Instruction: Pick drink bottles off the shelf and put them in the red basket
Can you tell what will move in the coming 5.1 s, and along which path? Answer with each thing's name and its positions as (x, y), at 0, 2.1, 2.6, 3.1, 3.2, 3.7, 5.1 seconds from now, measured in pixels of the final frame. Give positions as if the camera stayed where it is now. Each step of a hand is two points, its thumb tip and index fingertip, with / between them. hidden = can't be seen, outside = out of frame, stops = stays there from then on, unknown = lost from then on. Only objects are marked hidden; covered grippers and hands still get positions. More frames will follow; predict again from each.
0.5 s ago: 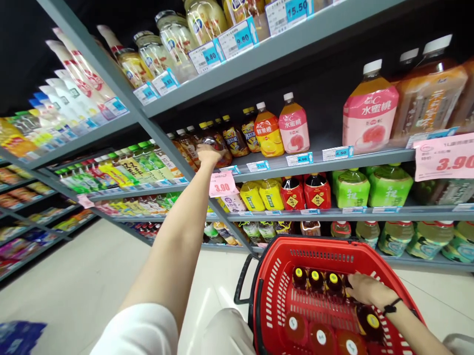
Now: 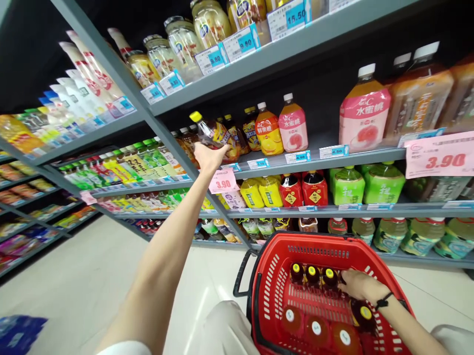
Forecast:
dark iced tea bottle with yellow cap: (217, 137) (330, 276) (325, 274) (325, 274) (323, 274) (305, 266) (310, 278)
left hand: (227, 146)/(206, 142) (329, 313)/(316, 252) (326, 308)/(308, 243) (327, 308)/(308, 244) (324, 298)/(306, 242) (289, 242)/(299, 243) (295, 244)/(300, 249)
right hand: (344, 285)/(346, 284) (337, 249)/(317, 255) (333, 246)/(317, 254) (334, 249)/(319, 253) (332, 249)/(318, 253) (317, 266)/(307, 267) (333, 258)/(329, 288)

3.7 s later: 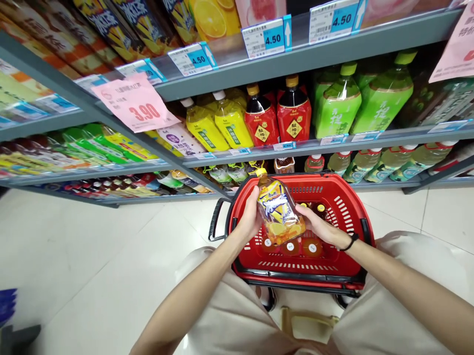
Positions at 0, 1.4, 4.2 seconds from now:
dark iced tea bottle with yellow cap: (278, 209) (284, 217) (303, 228)
left hand: (260, 187)/(272, 187) (267, 188)/(274, 192) (302, 224)/(294, 224)
right hand: (292, 207)/(280, 209) (309, 197)/(303, 225) (317, 208)/(320, 209)

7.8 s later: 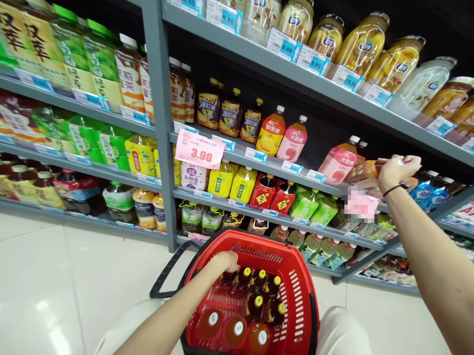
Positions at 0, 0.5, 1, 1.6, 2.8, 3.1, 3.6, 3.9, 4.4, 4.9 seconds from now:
orange-brown tea bottle with white cap: hidden (392, 171) (316, 270) (279, 263) (263, 263) (264, 264) (264, 262) (264, 260) (257, 270) (267, 263)

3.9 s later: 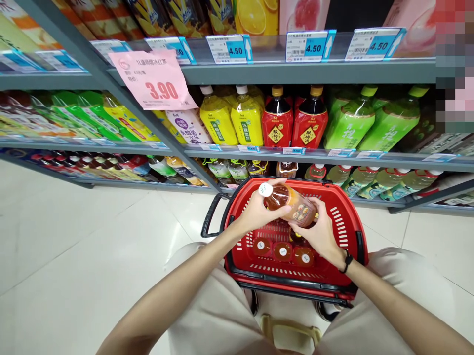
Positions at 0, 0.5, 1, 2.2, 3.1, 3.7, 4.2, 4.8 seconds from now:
orange-brown tea bottle with white cap: (290, 205) (282, 216) (296, 207) (280, 205) (278, 208) (282, 209) (290, 203) (284, 207)
left hand: (291, 208)/(287, 181) (276, 187)/(282, 181) (279, 184)/(286, 191) (241, 169)/(275, 175) (252, 174)/(276, 178) (263, 179)/(272, 179) (267, 182)/(277, 180) (263, 173)/(278, 178)
right hand: (290, 223)/(306, 200) (294, 217)/(288, 218) (315, 204)/(290, 225) (298, 229)/(303, 208) (291, 236)/(297, 206) (304, 216)/(293, 215) (314, 202)/(288, 224) (305, 208)/(293, 208)

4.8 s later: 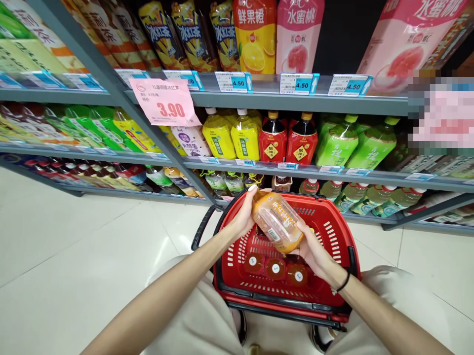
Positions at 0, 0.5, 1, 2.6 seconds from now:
orange-brown tea bottle with white cap: (277, 220) (280, 231) (271, 241) (276, 248)
left hand: (258, 187)/(272, 191) (273, 204)/(269, 214) (270, 228)/(263, 237) (268, 224)/(265, 228)
right hand: (297, 221)/(286, 221) (296, 224)/(291, 229) (298, 233)/(297, 231) (318, 224)/(314, 224)

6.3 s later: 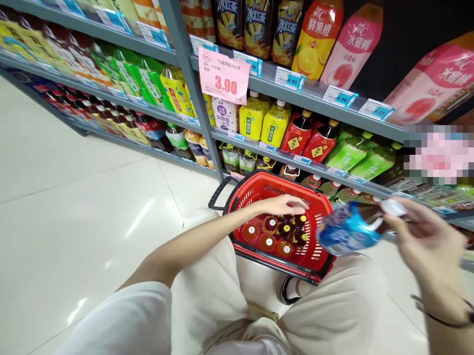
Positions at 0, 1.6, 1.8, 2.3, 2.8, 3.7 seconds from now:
blue-label drink bottle with white cap: hidden (300, 204) (300, 205) (306, 214) (306, 223) (288, 197)

